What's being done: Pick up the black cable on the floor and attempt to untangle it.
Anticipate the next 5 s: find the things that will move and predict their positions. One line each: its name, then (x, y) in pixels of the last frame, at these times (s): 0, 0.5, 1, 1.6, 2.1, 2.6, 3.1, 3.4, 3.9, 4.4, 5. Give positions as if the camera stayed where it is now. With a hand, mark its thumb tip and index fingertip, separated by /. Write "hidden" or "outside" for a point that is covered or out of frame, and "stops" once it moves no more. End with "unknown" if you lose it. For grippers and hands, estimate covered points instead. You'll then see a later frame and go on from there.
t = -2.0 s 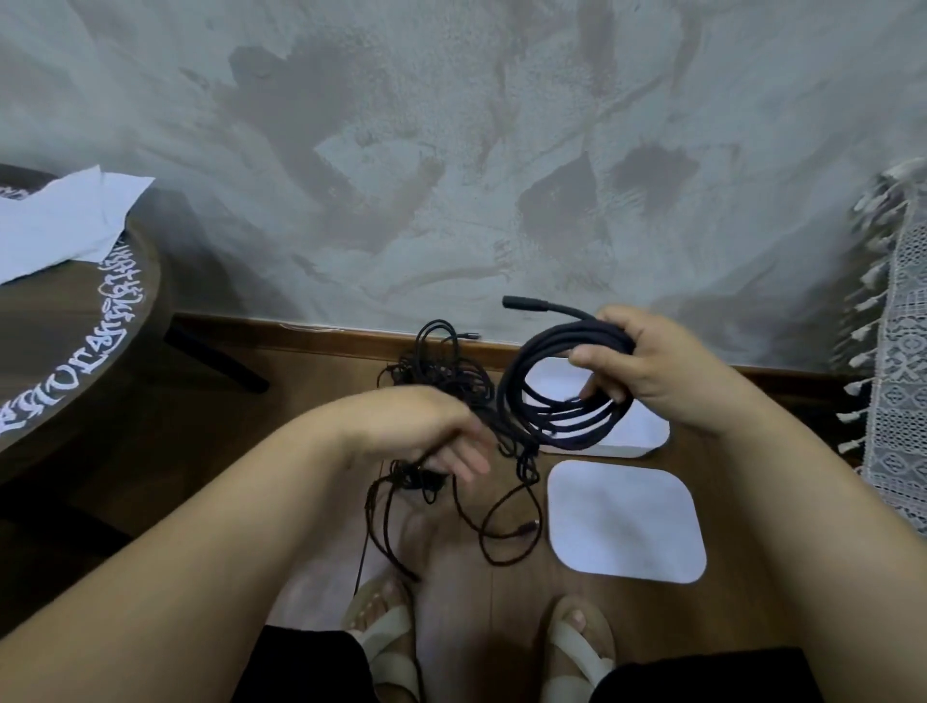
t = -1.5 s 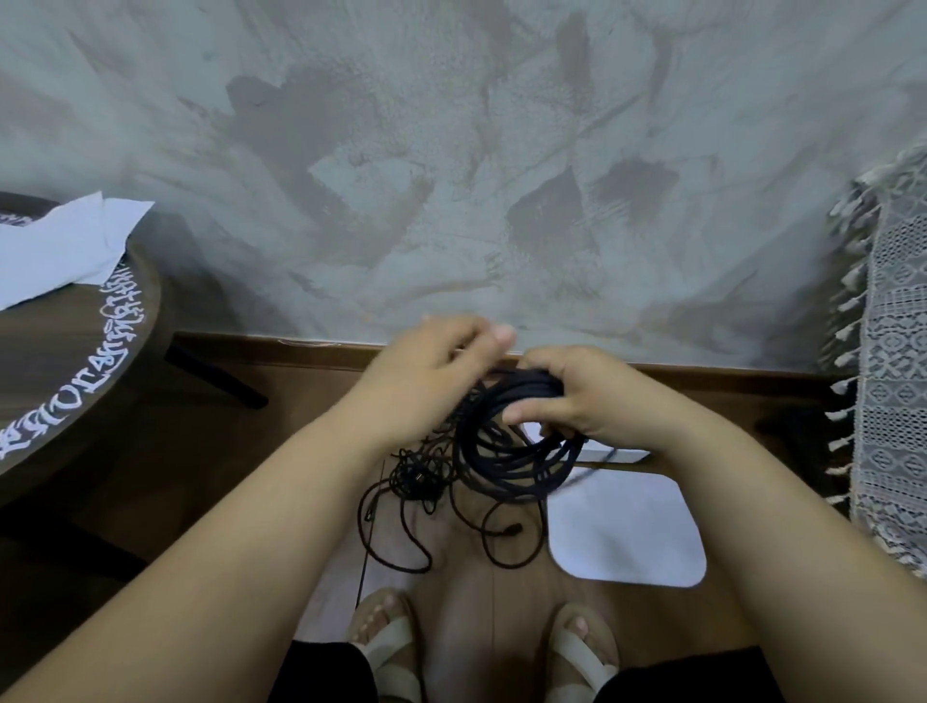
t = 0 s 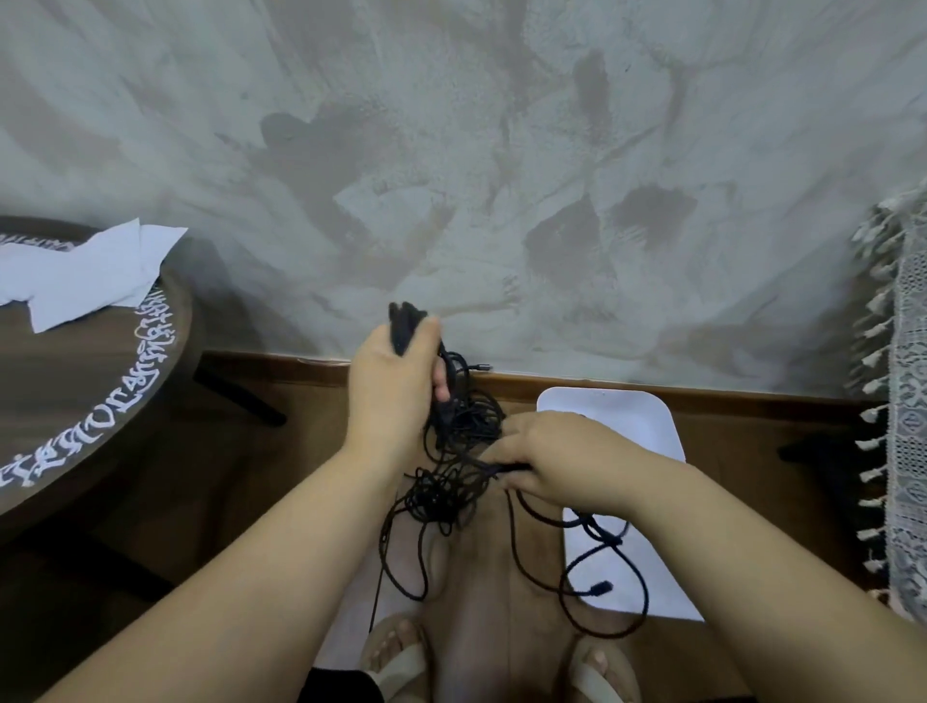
thick black cable: (449, 399) (495, 432) (473, 424) (501, 417) (507, 443) (506, 451) (607, 336) (613, 354) (512, 505) (512, 518) (486, 422)
left hand: (431, 317)/(435, 348) (526, 372)/(505, 390) (483, 347)/(464, 376) (526, 443)/(498, 435) (521, 398)/(531, 453) (495, 382)/(501, 406) (487, 445)/(503, 457) (515, 490)/(560, 490) (511, 378)/(538, 372) (540, 478)/(523, 485) (500, 363)/(470, 382)
right hand: (489, 469)/(463, 446) (499, 453)/(503, 439) (446, 472)/(451, 475) (565, 382)/(535, 354) (514, 466)/(493, 371) (525, 456)/(551, 453) (636, 318)/(629, 346) (632, 338)/(622, 360) (512, 463)/(532, 478) (517, 478)/(511, 473) (571, 372)/(539, 396)

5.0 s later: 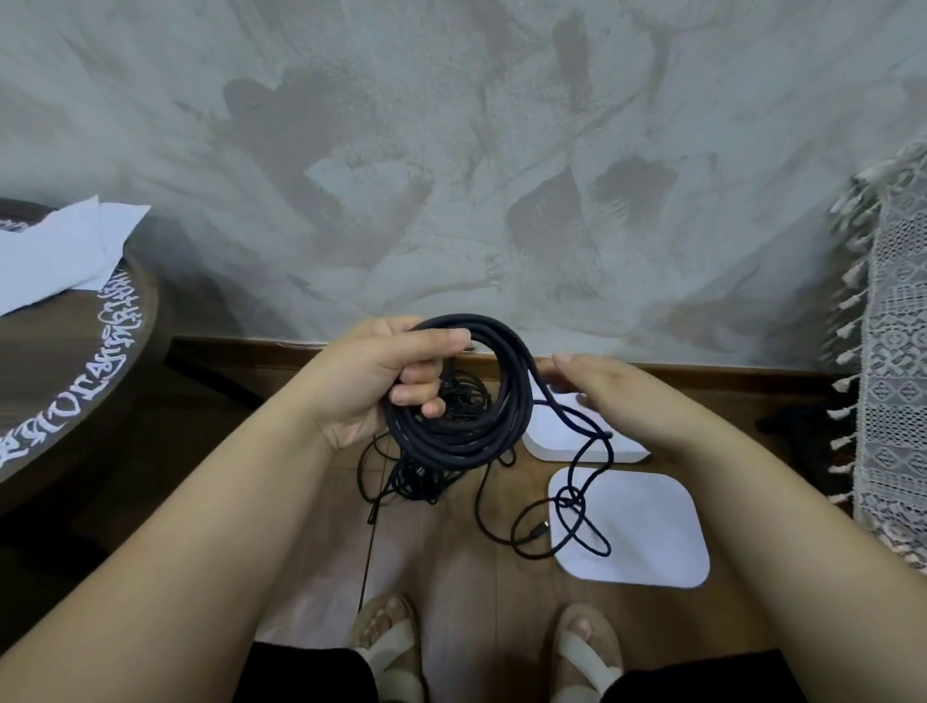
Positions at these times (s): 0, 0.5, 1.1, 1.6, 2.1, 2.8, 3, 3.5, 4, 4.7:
thick black cable: (463, 399) (463, 386) (486, 413) (496, 401) (445, 348) (414, 344) (415, 344) (457, 387) (456, 455) (467, 472)
left hand: (476, 338)/(445, 358) (455, 321)/(442, 339) (447, 287)/(520, 374) (488, 314)/(498, 352) (406, 274)/(435, 301) (405, 280)/(429, 310) (401, 280)/(427, 309) (470, 343)/(473, 371) (494, 413)/(493, 452) (531, 408)/(503, 512)
right hand: (550, 348)/(519, 372) (507, 363)/(496, 337) (503, 314)/(494, 365) (544, 317)/(485, 355) (545, 374)/(530, 370) (541, 365)/(523, 356) (537, 363)/(524, 365) (529, 465)/(515, 429) (507, 425)/(499, 410) (533, 427)/(522, 445)

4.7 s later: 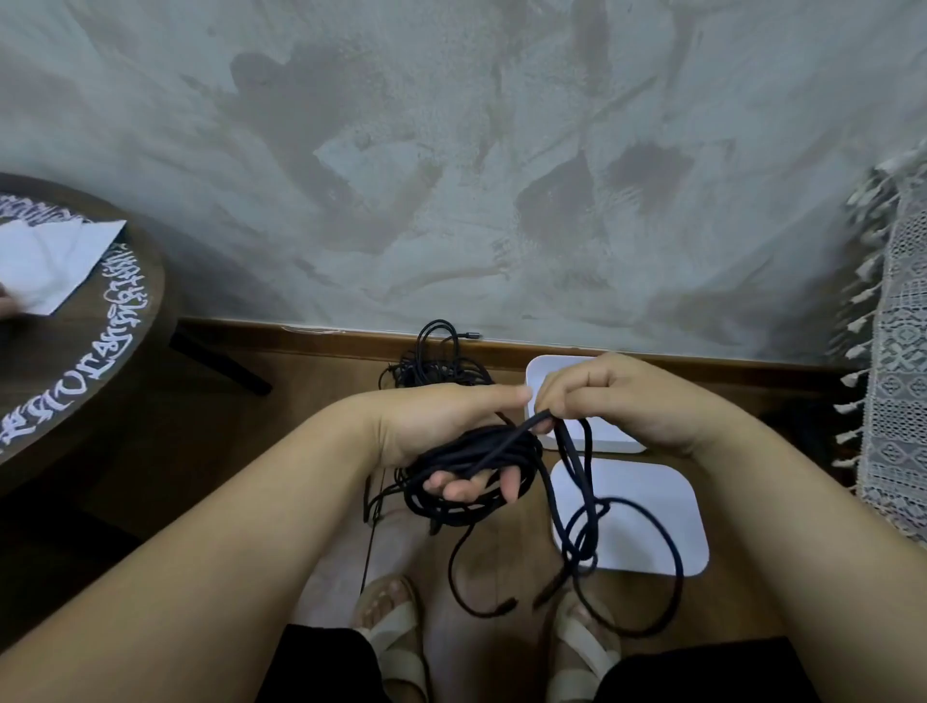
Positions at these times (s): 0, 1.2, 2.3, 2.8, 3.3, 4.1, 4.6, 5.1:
thick black cable: (478, 457) (569, 371) (546, 354) (425, 318) (463, 355) (499, 390) (502, 390) (422, 313)
left hand: (544, 394)/(512, 497) (447, 362)/(479, 388) (553, 280)/(527, 305) (377, 265)/(374, 289) (479, 303)/(460, 331) (491, 305)/(483, 341) (503, 311)/(484, 339) (375, 256)/(364, 284)
right hand: (545, 413)/(534, 431) (582, 328)/(596, 352) (556, 258)/(552, 290) (560, 402)/(560, 421) (433, 458)/(486, 470) (526, 348)/(509, 310) (524, 302)/(498, 346) (496, 465)/(490, 446)

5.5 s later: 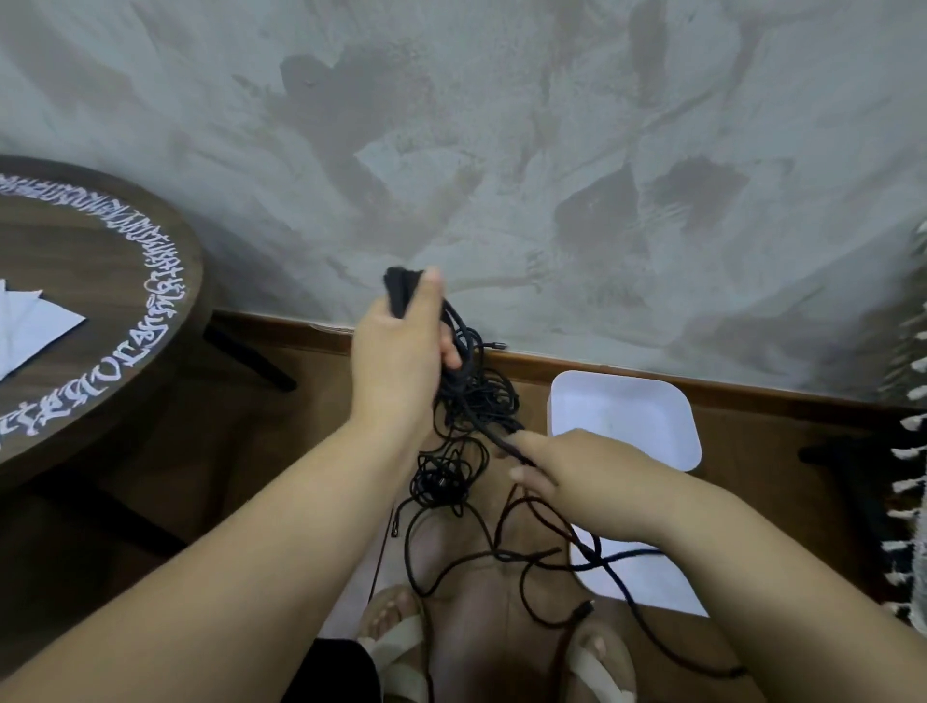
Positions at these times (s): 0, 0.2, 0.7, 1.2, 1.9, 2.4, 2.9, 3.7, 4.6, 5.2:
thick black cable: (442, 348) (498, 339) (502, 378) (503, 384) (462, 402) (430, 353) (428, 364) (482, 370) (411, 333) (441, 369)
left hand: (432, 272)/(438, 308) (536, 320)/(508, 346) (530, 333)/(513, 359) (520, 309)/(487, 354) (500, 395)/(470, 403) (461, 313)/(425, 334) (460, 315)/(444, 342) (499, 306)/(478, 335) (359, 276)/(350, 305) (460, 280)/(456, 323)
right hand: (504, 461)/(495, 445) (506, 431)/(513, 409) (572, 433)/(604, 425) (513, 427)/(536, 390) (555, 408)/(564, 435) (564, 397)/(552, 350) (623, 356)/(591, 357) (597, 457)/(592, 460) (543, 443)/(545, 451) (488, 438)/(459, 425)

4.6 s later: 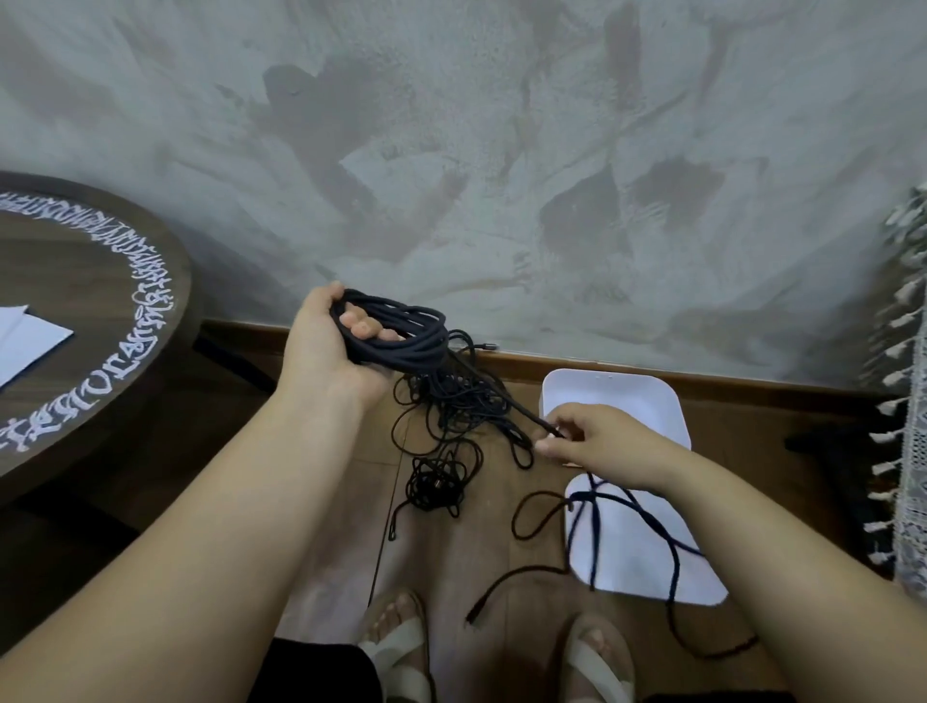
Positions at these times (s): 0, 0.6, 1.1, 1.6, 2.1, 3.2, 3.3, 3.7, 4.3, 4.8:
thick black cable: (401, 336) (432, 371) (525, 398) (481, 377) (470, 382) (452, 385) (455, 381) (458, 366) (454, 362) (448, 385)
left hand: (348, 282)/(340, 311) (448, 283)/(445, 325) (586, 421)/(543, 412) (517, 345)/(489, 367) (480, 348)/(444, 368) (480, 335)/(458, 356) (488, 329)/(464, 355) (484, 303)/(466, 336) (472, 334)/(441, 352) (483, 337)/(451, 362)
right hand: (535, 440)/(536, 448) (480, 436)/(452, 425) (552, 415)/(564, 400) (570, 374)/(564, 383) (587, 354)/(568, 380) (567, 424)/(557, 398) (544, 421)/(527, 362) (563, 345)/(507, 365) (529, 380)/(511, 390) (611, 370)/(610, 373)

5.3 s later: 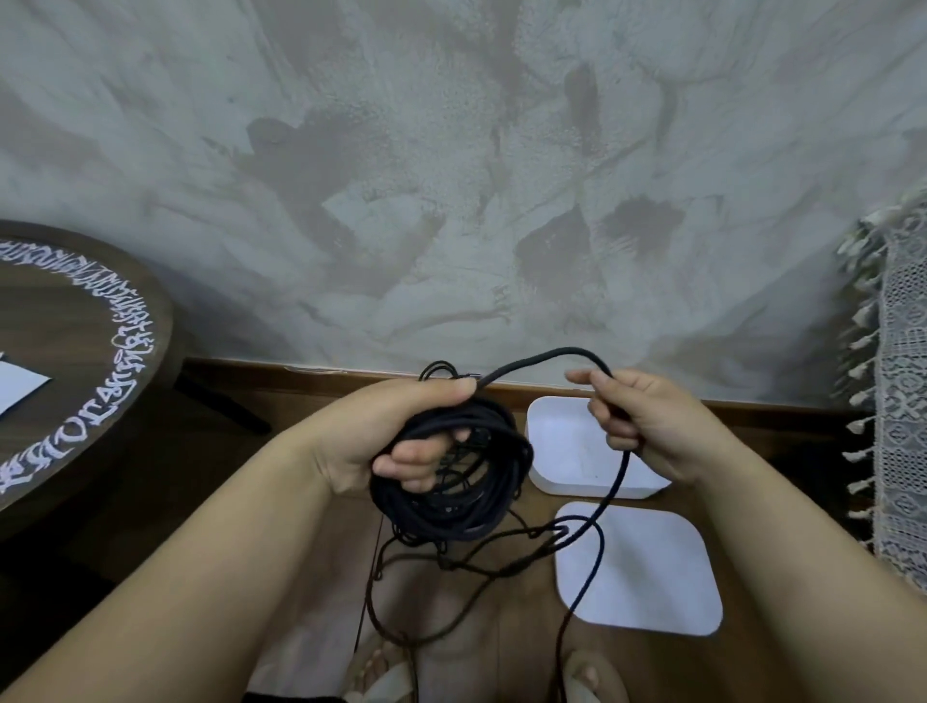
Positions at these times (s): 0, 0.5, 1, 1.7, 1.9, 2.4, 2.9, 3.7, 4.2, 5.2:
thick black cable: (456, 467) (429, 364) (424, 365) (480, 386) (515, 444) (489, 398) (480, 426) (435, 387) (470, 436) (388, 381)
left hand: (489, 386)/(463, 444) (390, 280)/(405, 326) (390, 277)/(402, 325) (527, 392)/(477, 393) (547, 392)/(515, 438) (517, 395)/(506, 402) (500, 458)/(475, 446) (457, 351)/(441, 373) (489, 417)/(481, 423) (326, 314)/(341, 334)
right hand: (586, 373)/(563, 378) (500, 479)/(501, 455) (500, 493)/(499, 495) (498, 464)/(484, 458) (510, 460)/(552, 440) (521, 413)/(543, 428) (602, 357)/(592, 367) (524, 425)/(498, 475) (662, 360)/(643, 360) (521, 503)/(497, 491)

